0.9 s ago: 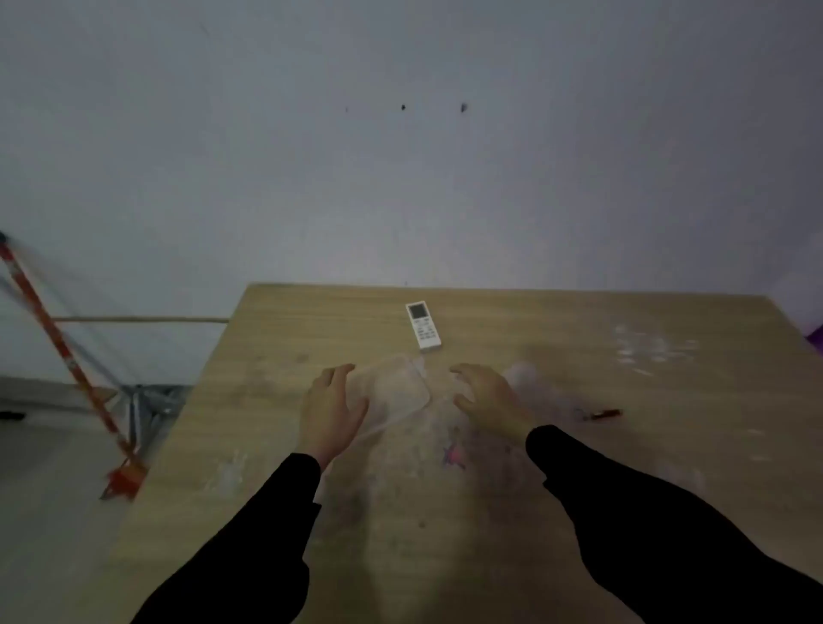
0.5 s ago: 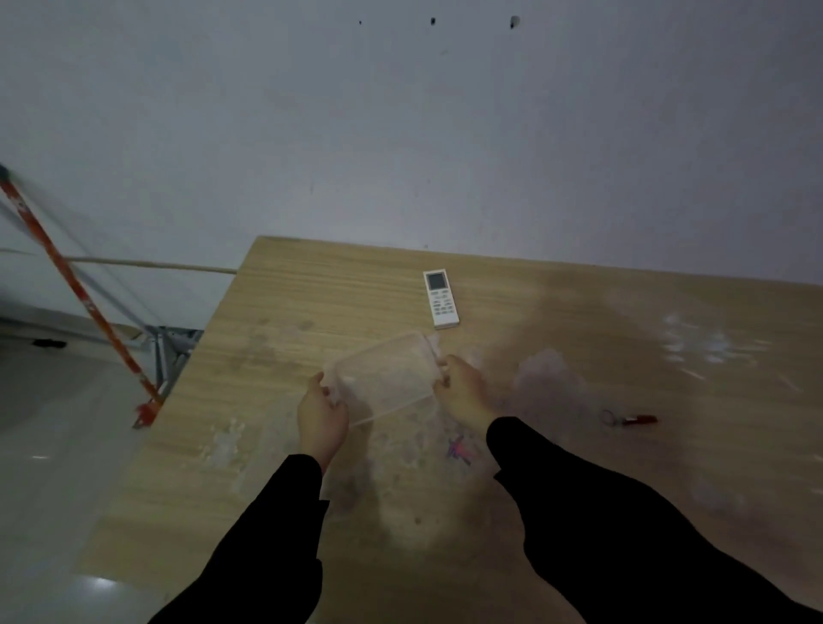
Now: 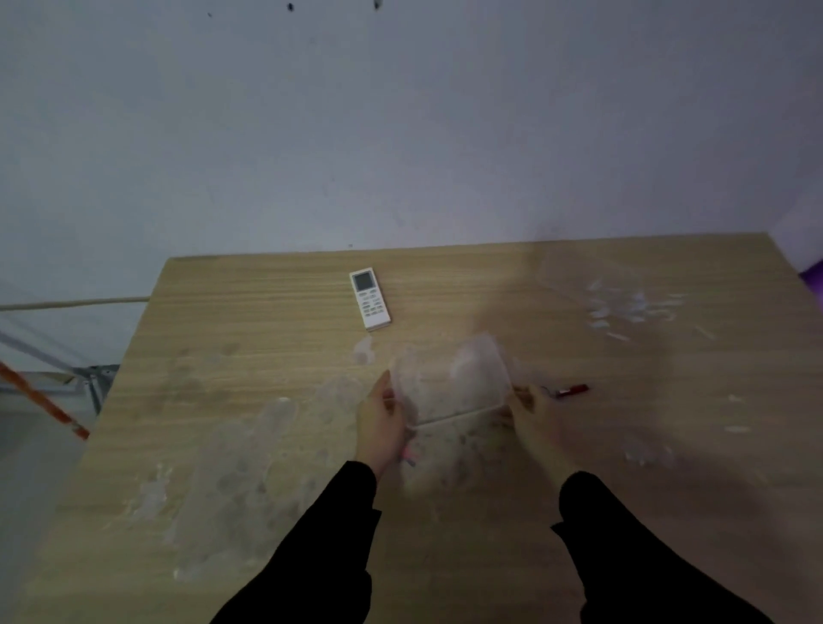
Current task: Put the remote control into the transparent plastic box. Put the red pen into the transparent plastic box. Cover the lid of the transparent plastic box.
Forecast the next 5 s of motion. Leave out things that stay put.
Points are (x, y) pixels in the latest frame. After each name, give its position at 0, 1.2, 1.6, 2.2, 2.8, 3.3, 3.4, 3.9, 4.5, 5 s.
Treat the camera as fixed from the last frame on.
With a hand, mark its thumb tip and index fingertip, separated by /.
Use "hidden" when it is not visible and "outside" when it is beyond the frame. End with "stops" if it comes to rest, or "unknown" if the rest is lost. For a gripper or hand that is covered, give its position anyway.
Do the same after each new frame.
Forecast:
transparent plastic box: (451, 382) (451, 410) (460, 394) (456, 381) stops
white remote control: (370, 299) (440, 351) (448, 375) (451, 367) stops
small red pen: (571, 390) (571, 390) (571, 390) (571, 392) (489, 353) (473, 391) (469, 399) stops
transparent plastic lid: (589, 278) (589, 278) (589, 278) (589, 278) (589, 278) (589, 278) (589, 278) (589, 278) (537, 287) (456, 357)
left hand: (401, 391)/(395, 368) (416, 386)/(419, 339) (430, 401)/(430, 361) (416, 390)/(423, 369) (492, 391)/(490, 377) (438, 386)/(442, 386) (432, 394)/(436, 394) (434, 371)/(422, 336) (422, 364)/(398, 343) (412, 356)/(418, 348)
right hand: (505, 395)/(501, 393) (506, 400)/(507, 404) (509, 407)/(511, 409) (555, 381)/(563, 380) (481, 365)/(490, 344) (486, 391)/(486, 386) (485, 396)/(484, 388) (559, 328)/(572, 296) (552, 314)/(548, 315) (505, 369)/(501, 355)

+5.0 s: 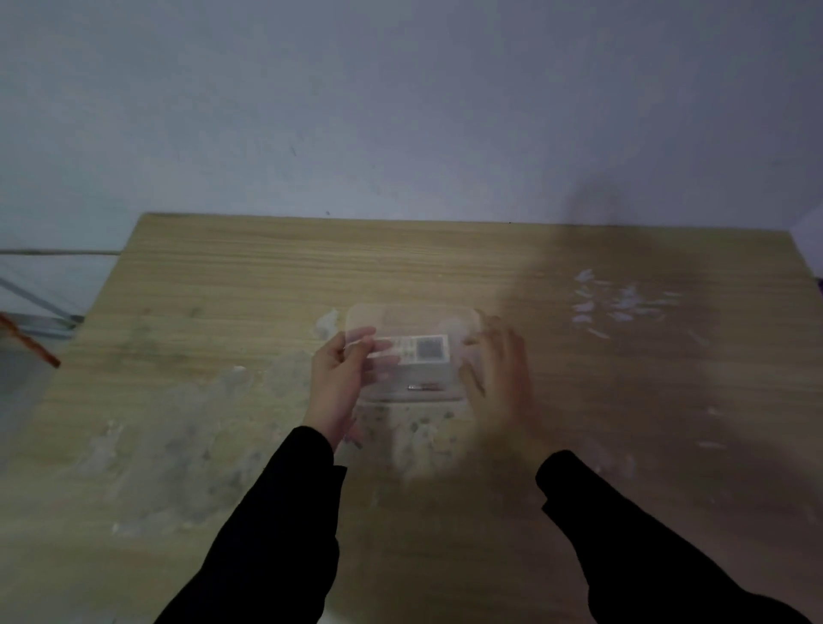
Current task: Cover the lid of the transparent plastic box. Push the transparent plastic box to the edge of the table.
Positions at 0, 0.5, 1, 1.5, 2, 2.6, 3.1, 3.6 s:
transparent plastic box: (411, 367) (411, 367) (411, 367) (411, 367) (411, 367) (411, 367) (410, 367) (318, 335)
white remote control: (409, 350) (409, 350) (409, 350) (409, 350) (409, 350) (409, 350) (412, 350) (319, 321)
small red pen: (426, 386) (426, 386) (426, 386) (426, 386) hidden hidden (428, 396) (340, 363)
transparent plastic lid: (413, 344) (412, 359) (415, 363) (415, 366) (413, 361) (417, 359) (407, 362) (305, 330)
left hand: (366, 339)/(374, 331) (365, 342)/(353, 338) (369, 352)/(355, 344) (368, 360)/(365, 317) (409, 366)/(390, 323) (417, 352)/(410, 318) (372, 363)/(349, 338) (273, 363)/(264, 354)
right hand: (464, 360)/(463, 346) (477, 360)/(476, 343) (478, 371)/(477, 359) (467, 377)/(456, 334) (416, 361)/(441, 328) (420, 365)/(428, 330) (432, 354)/(456, 325) (363, 368)/(359, 355)

